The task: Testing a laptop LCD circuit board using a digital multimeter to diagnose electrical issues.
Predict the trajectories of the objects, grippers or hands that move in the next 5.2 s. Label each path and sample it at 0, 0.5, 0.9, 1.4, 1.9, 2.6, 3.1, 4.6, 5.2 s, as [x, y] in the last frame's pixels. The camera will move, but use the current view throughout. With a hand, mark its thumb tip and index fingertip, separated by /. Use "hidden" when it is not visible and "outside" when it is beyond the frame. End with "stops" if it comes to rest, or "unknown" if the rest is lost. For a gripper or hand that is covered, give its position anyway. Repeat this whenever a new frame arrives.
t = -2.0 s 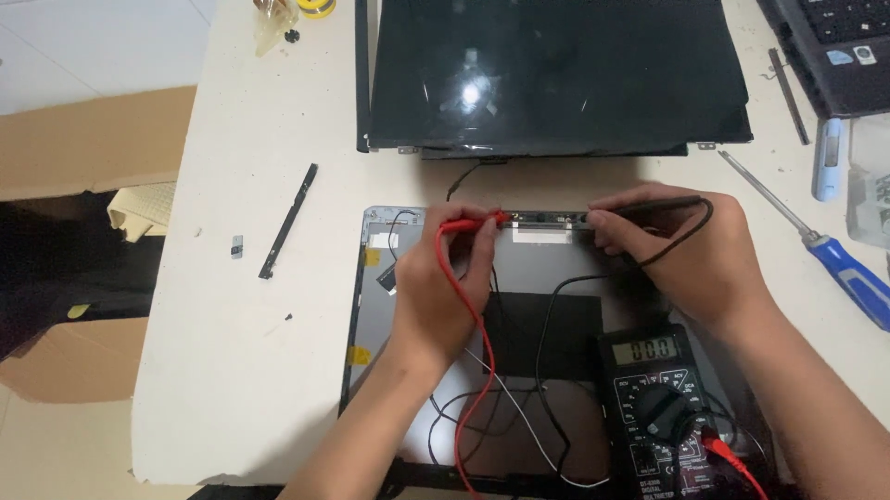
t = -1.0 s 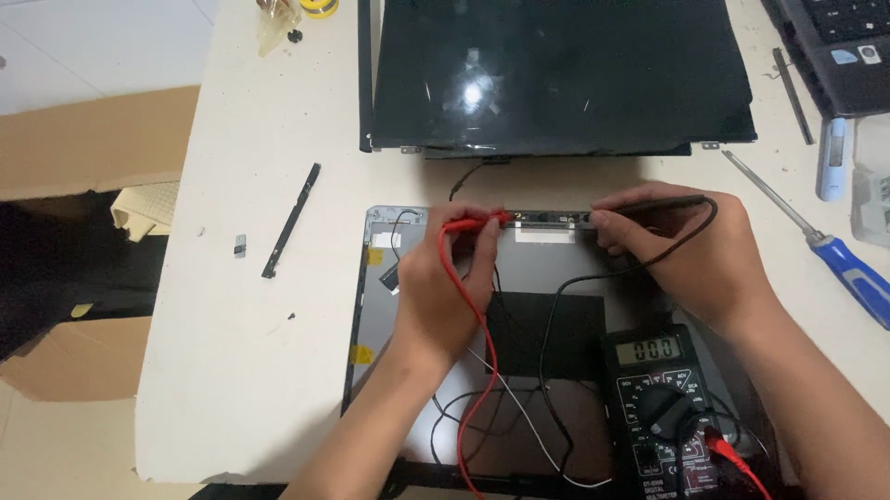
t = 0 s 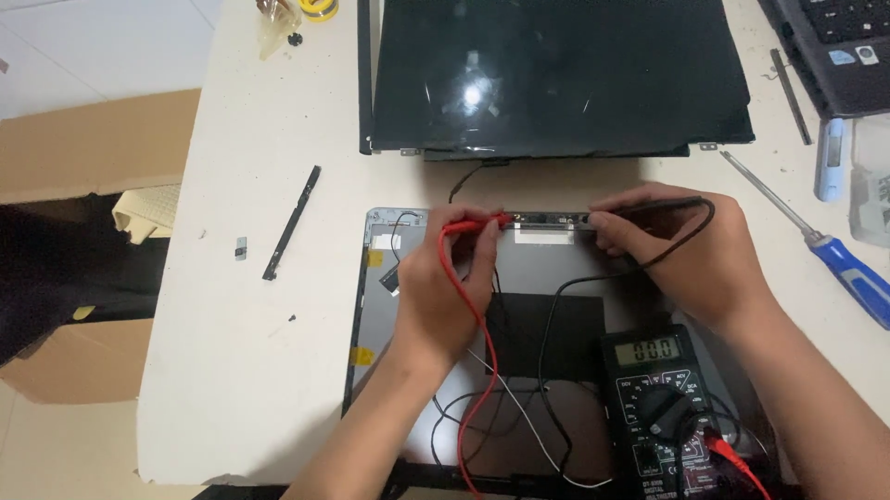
right hand: [596, 221]/[590, 214] [595, 221]/[591, 215] [596, 221]/[590, 214] [597, 219]/[590, 215] [595, 219]/[590, 213] [593, 219]/[590, 217] [595, 221]/[589, 213] [602, 224]/[612, 231] [604, 227]/[610, 229]

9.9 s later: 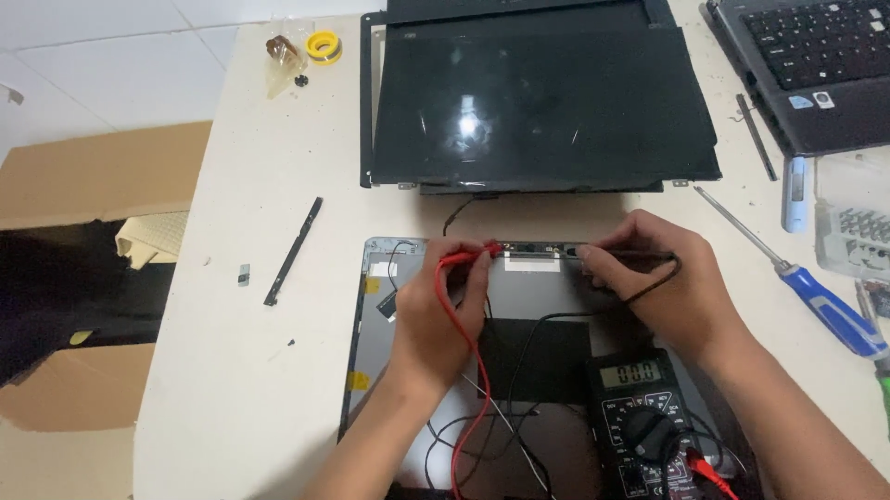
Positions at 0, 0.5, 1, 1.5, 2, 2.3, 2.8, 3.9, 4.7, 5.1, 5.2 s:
red multimeter probe: [470, 256] [470, 256] [490, 302] [629, 451] [626, 469] [611, 449] [453, 271] [475, 262] stops
black multimeter probe: [624, 254] [624, 255] [685, 244] [706, 299] [675, 310] [700, 275] [670, 240] [616, 249] stops
left hand: [487, 264]/[479, 248] [488, 266]/[478, 246] [501, 312]/[515, 289] [663, 466]/[665, 418] [642, 459]/[665, 437] [647, 448]/[653, 405] [460, 264]/[482, 250] [492, 268]/[495, 249] stops
right hand: [584, 251]/[596, 262] [586, 252]/[596, 260] [662, 221]/[655, 242] [782, 249]/[694, 294] [732, 254]/[672, 303] [762, 224]/[707, 269] [643, 241]/[635, 226] [598, 250]/[586, 252] stops

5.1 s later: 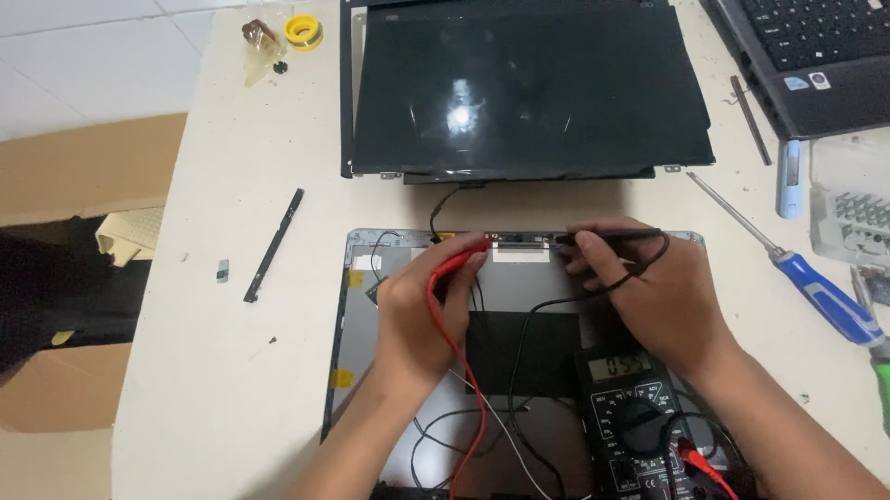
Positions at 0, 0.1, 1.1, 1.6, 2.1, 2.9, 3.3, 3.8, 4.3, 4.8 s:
red multimeter probe: [462, 256] [459, 256] [463, 258] [462, 259] [433, 260] [424, 254] [437, 257] [447, 254] stops
black multimeter probe: [606, 236] [606, 236] [607, 235] [612, 232] [760, 201] [788, 204] [672, 209] [609, 228] stops
left hand: [480, 261]/[481, 239] [480, 260]/[481, 238] [479, 262]/[484, 241] [482, 263]/[485, 240] [454, 262]/[464, 242] [448, 253]/[456, 234] [459, 262]/[466, 243] [468, 257]/[473, 241] stops
right hand: [584, 239]/[572, 237] [584, 238]/[572, 236] [584, 236]/[569, 236] [588, 229]/[568, 234] [768, 161]/[745, 192] [807, 154]/[782, 202] [660, 180]/[630, 211] [598, 223]/[586, 224] stops

